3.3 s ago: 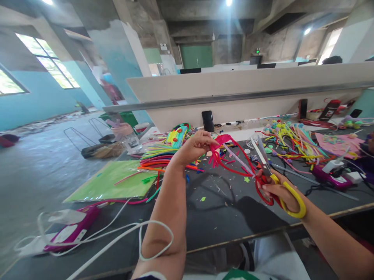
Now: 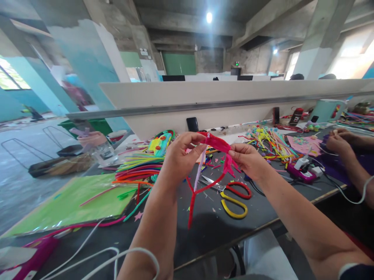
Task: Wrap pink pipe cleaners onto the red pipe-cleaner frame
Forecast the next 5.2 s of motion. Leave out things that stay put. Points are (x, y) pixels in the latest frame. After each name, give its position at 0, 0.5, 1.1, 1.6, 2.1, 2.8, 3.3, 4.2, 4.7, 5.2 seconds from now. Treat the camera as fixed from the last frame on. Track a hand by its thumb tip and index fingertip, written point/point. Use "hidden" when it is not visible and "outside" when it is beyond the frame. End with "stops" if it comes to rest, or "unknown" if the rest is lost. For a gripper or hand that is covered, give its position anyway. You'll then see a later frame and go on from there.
red pipe-cleaner frame with pink wrapping: (207, 162) (208, 177) (205, 177) (205, 179) (203, 153) (195, 154) (196, 152) (196, 151) (201, 148) (200, 148)
left hand: (207, 147)/(209, 140) (218, 161)/(224, 150) (214, 162)/(218, 152) (216, 165)/(220, 157) (210, 158)/(212, 160) (229, 148)/(229, 159) (230, 150)/(229, 148) (230, 149)/(226, 152) stops
right hand: (228, 153)/(232, 159) (222, 164)/(227, 169) (215, 162)/(218, 169) (218, 170)/(224, 177) (225, 152)/(221, 156) (226, 152)/(229, 154) (232, 151)/(229, 152) (223, 162)/(224, 151) (229, 156)/(230, 155) (225, 160)/(228, 154)

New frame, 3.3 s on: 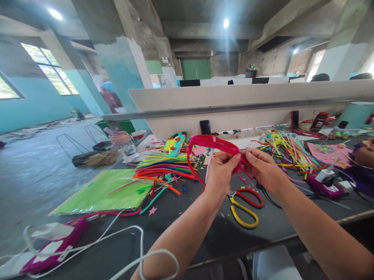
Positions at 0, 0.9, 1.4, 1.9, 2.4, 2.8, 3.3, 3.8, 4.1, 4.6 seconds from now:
red pipe-cleaner frame with pink wrapping: (209, 156) (209, 154) (213, 151) (212, 151) (211, 149) (211, 148) (205, 149) (200, 147) (195, 146) (191, 148)
scissors with red and yellow handles: (237, 201) (237, 201) (237, 201) (237, 201) (237, 201) (237, 201) (237, 201) (236, 200) (242, 200) (259, 188)
left hand: (242, 155)/(241, 154) (242, 155)/(239, 157) (243, 155)/(242, 156) (243, 156)/(240, 157) (243, 157)/(241, 158) (242, 156)/(239, 161) (238, 155)/(236, 159) (229, 149)/(225, 153) (221, 144)/(218, 147) (216, 141)/(213, 144)
right hand: (244, 157)/(241, 157) (235, 167)/(236, 156) (241, 161)/(242, 161) (236, 165)/(240, 159) (240, 162)/(243, 161) (241, 164)/(244, 164) (241, 168)/(240, 165) (241, 213)/(238, 192) (248, 205)/(239, 186) (254, 200)/(251, 184)

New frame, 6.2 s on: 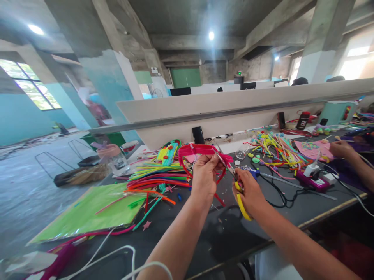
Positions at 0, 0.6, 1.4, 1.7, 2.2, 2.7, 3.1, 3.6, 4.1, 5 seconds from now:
red pipe-cleaner frame with pink wrapping: (197, 159) (197, 160) (198, 159) (205, 159) (220, 166) (209, 179) (209, 192) (216, 195) (216, 195) (215, 199)
scissors with red and yellow handles: (237, 184) hidden hidden (241, 185) (241, 205) stops
left hand: (220, 155)/(218, 159) (221, 154)/(218, 158) (221, 155)/(218, 159) (210, 151)/(211, 153) (218, 166)/(217, 171) (188, 168)/(196, 175) (191, 181)/(193, 183) (192, 182)/(197, 186) (201, 187)/(198, 190) (199, 188)/(198, 191)

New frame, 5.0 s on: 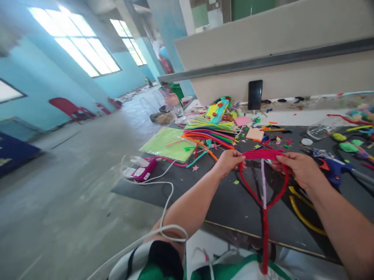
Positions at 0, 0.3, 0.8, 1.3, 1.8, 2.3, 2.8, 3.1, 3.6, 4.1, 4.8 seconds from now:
pink pipe cleaner: hidden hidden hidden hidden (200, 120) (223, 142) (200, 153) (221, 167) (232, 168) (271, 186) (274, 183)
left hand: (246, 157)/(244, 159) (241, 155)/(241, 155) (221, 146)/(223, 146) unknown
right hand: (276, 159)/(278, 158) (275, 160)/(276, 158) (272, 160)/(275, 159) (271, 159)/(274, 159) (272, 158)/(274, 159) (273, 158)/(274, 159) (273, 158)/(275, 159) (273, 159)/(274, 160) (272, 157)/(272, 159) (270, 158)/(270, 160) (269, 162)/(271, 165)

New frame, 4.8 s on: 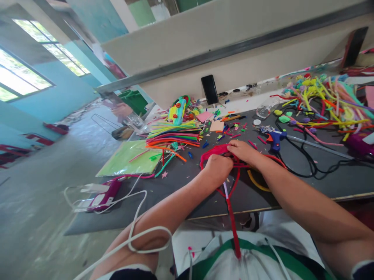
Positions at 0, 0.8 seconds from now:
pink pipe cleaner: (234, 165) (227, 159)
left hand: (226, 164)/(227, 166) (223, 160)/(222, 158)

